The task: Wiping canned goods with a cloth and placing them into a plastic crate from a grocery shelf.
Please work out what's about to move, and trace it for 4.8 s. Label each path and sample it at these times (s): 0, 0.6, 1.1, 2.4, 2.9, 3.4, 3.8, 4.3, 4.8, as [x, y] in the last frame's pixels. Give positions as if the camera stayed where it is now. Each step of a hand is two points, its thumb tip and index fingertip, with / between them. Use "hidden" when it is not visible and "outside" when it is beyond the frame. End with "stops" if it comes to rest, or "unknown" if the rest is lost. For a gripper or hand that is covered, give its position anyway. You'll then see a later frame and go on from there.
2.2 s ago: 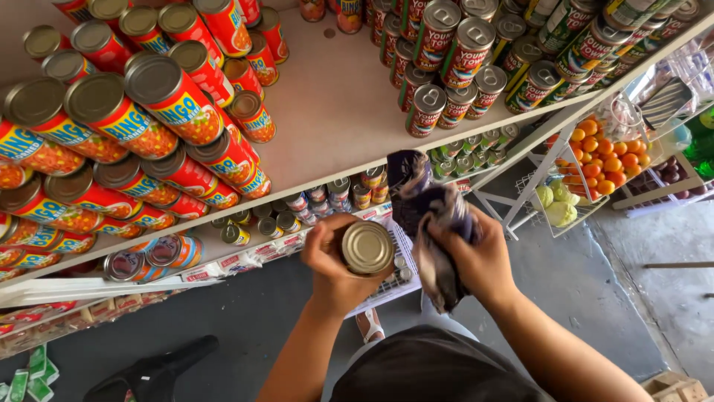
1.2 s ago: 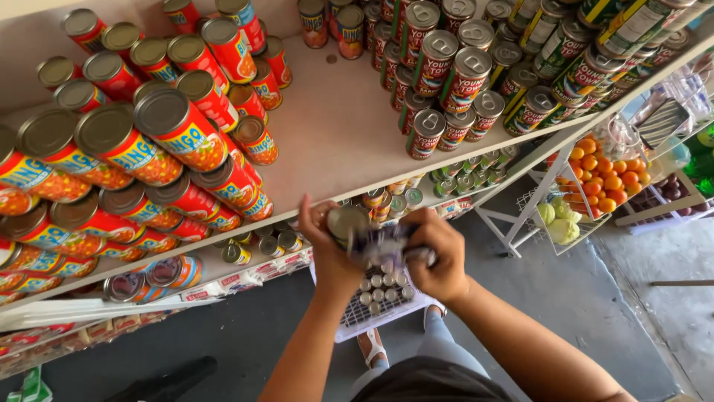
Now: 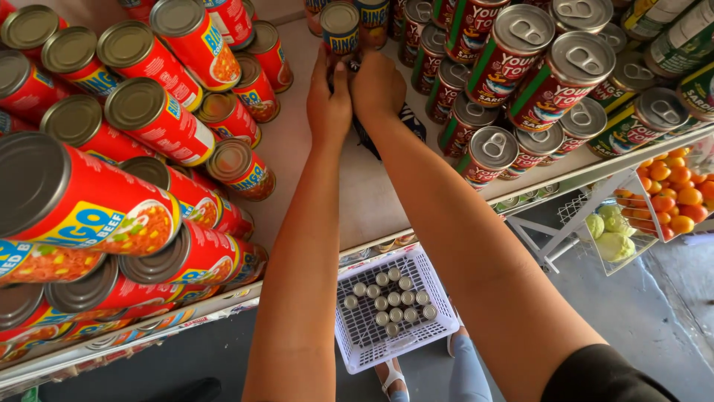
dark blue patterned cloth: [390, 128] [394, 130] [401, 134] hidden hidden [467, 342] [443, 303] [425, 306] [440, 329]
small red and blue Bingo can: [382, 318] [382, 318] [382, 318] [382, 318] [382, 318] [377, 313] [376, 313] [368, 323] [371, 353]
left hand: [342, 62]/[323, 41] [341, 53]/[323, 29] [342, 61]/[319, 41] [380, 326]/[370, 319] [386, 313]/[363, 306] [383, 316]/[371, 305] [389, 319]/[373, 304] [380, 328]/[366, 316] [368, 347]/[365, 339]
right hand: [354, 69]/[364, 67] [345, 64]/[351, 51] [350, 77]/[360, 50] unknown

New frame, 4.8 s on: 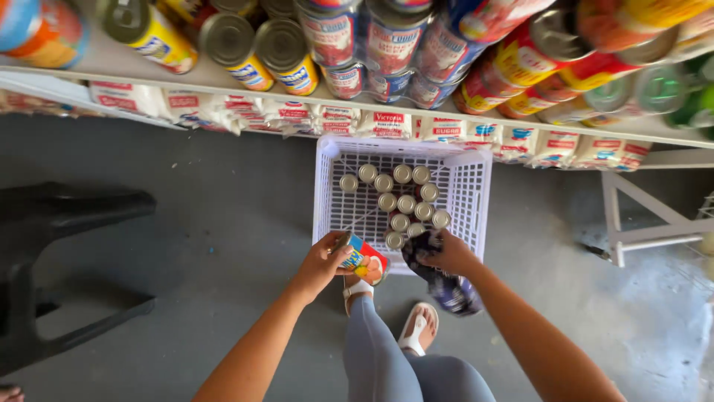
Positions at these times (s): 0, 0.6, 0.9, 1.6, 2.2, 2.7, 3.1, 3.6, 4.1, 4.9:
dark blue patterned cloth: [442, 274] [412, 384] hidden hidden hidden hidden hidden hidden hidden hidden
left hand: [349, 250]/[350, 239] [326, 358]/[362, 323] outside/[293, 336] unknown
right hand: [426, 262]/[431, 238] outside/[394, 339] unknown

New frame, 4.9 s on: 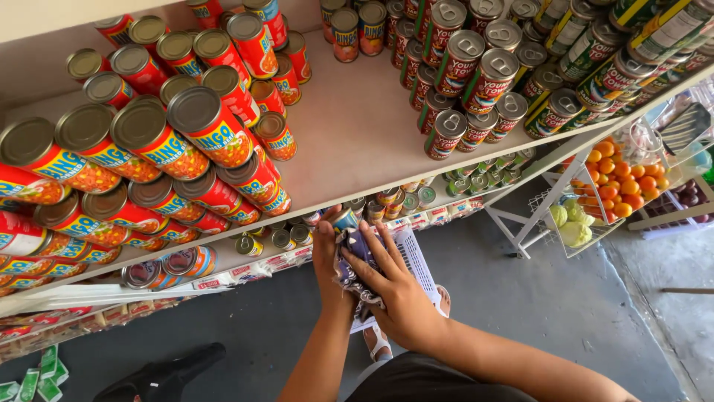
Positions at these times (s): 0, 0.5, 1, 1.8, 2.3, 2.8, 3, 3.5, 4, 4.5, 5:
dark blue patterned cloth: [359, 268] [370, 236] [385, 292] [408, 295] [424, 304] [392, 279] [398, 261] [381, 276] [387, 279] [396, 254] [424, 277]
small red and blue Bingo can: [347, 229] [363, 251] [343, 246] [360, 255] [364, 260] [370, 264] [378, 260] [364, 263] [364, 266] [376, 258] [362, 257]
left hand: [325, 229]/[339, 212] [337, 231]/[351, 211] [362, 238]/[327, 220] [385, 253]/[353, 231] [386, 261]/[358, 235] [401, 266]/[386, 235] [405, 276]/[384, 234] [401, 279]/[383, 249] [396, 278]/[369, 242] [399, 276]/[371, 239] [369, 249]/[363, 229]
right hand: [371, 282]/[348, 236] [373, 249]/[365, 202] [377, 247]/[364, 245] [385, 269]/[385, 262] [391, 281]/[392, 277] [391, 292]/[377, 269] [394, 282]/[382, 257] [391, 297]/[366, 277] [391, 291]/[369, 272] [393, 271]/[376, 256] [430, 236]/[415, 235]

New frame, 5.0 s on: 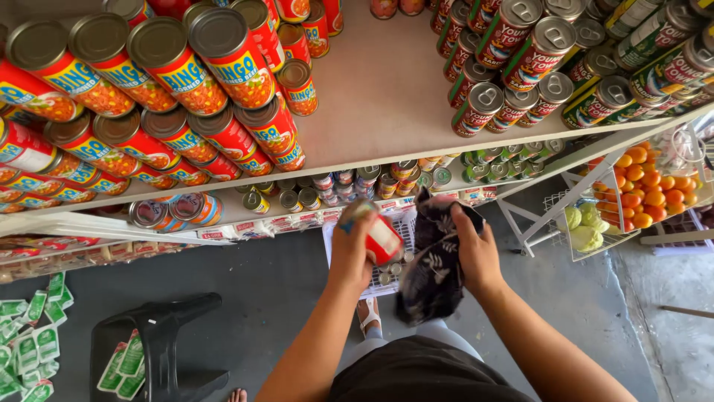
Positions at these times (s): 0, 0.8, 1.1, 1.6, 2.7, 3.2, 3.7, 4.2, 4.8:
dark blue patterned cloth: [433, 262] [421, 277] [487, 225] [407, 139] [403, 108] [402, 101] [401, 235] [413, 263] [394, 268]
small red and blue Bingo can: [373, 232] [388, 195] [387, 149] [392, 54] hidden hidden hidden hidden hidden
left hand: [381, 225]/[377, 205] [409, 207]/[367, 173] [410, 159]/[369, 130] [401, 61]/[375, 31] [403, 22]/[397, 30] [397, 30]/[390, 22] [370, 235]/[374, 230] [355, 260]/[356, 247] [365, 258]/[357, 243]
right hand: [446, 221]/[430, 219] [403, 234]/[405, 234] [396, 188]/[414, 151] [399, 76]/[409, 59] [407, 45]/[420, 34] [399, 65]/[423, 37] [411, 238]/[412, 223] [379, 268]/[381, 261] [366, 264]/[367, 245]

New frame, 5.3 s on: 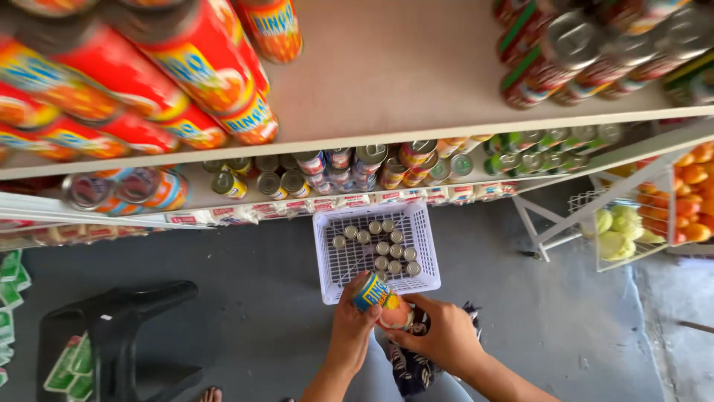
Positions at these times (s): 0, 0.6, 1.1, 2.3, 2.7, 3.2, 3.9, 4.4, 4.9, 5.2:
dark blue patterned cloth: [422, 355] [483, 379] [380, 290] [436, 254] [485, 252] [517, 286] [501, 304] [494, 291] [480, 339] [446, 291]
small red and blue Bingo can: [382, 301] hidden hidden hidden hidden hidden hidden hidden outside hidden
left hand: [380, 307]/[370, 276] [333, 303]/[372, 288] [367, 292]/[375, 253] [398, 273]/[393, 232] [410, 262]/[431, 242] [424, 270]/[458, 271] [483, 340]/[462, 297] [466, 322]/[451, 270] [409, 269]/[417, 256] [398, 255]/[420, 233]
right hand: [390, 336]/[401, 297] [498, 329]/[470, 313] [392, 355]/[348, 306] [435, 330]/[409, 278] [471, 305]/[469, 248] [495, 270]/[488, 250] [489, 314]/[500, 279] [510, 330]/[476, 279] [478, 336]/[464, 304] [444, 305]/[436, 252]

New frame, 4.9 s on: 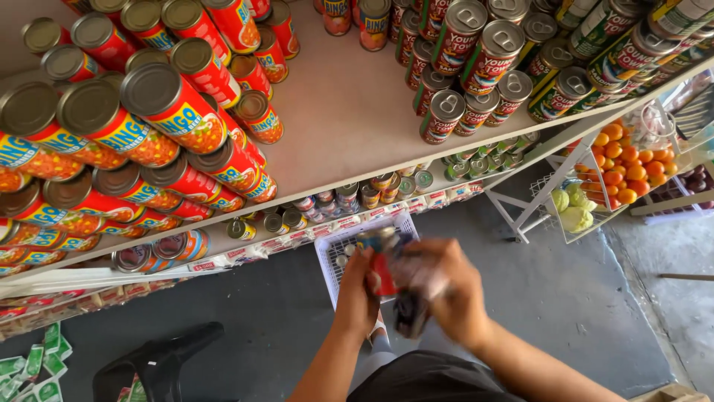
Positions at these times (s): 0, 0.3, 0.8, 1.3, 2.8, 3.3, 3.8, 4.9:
dark blue patterned cloth: [413, 288] [384, 263] [397, 262] [377, 265] [384, 258] [380, 265] [394, 277] [411, 259]
small red and blue Bingo can: [382, 262] [377, 267] [375, 250] [355, 247] [362, 257] [345, 233] [365, 244] [363, 248]
left hand: [371, 259]/[378, 249] [359, 250]/[375, 232] [341, 245]/[351, 227] [351, 236]/[359, 222] [339, 244]/[352, 234] [329, 225]/[354, 220] [339, 226]/[374, 226] [342, 233]/[366, 232]
right hand: [413, 287]/[398, 269] [386, 272]/[372, 240] [387, 259]/[389, 219] [378, 274]/[358, 233] [376, 261]/[369, 225] [388, 285]/[371, 242] [396, 301]/[373, 266] [432, 276]/[393, 250]

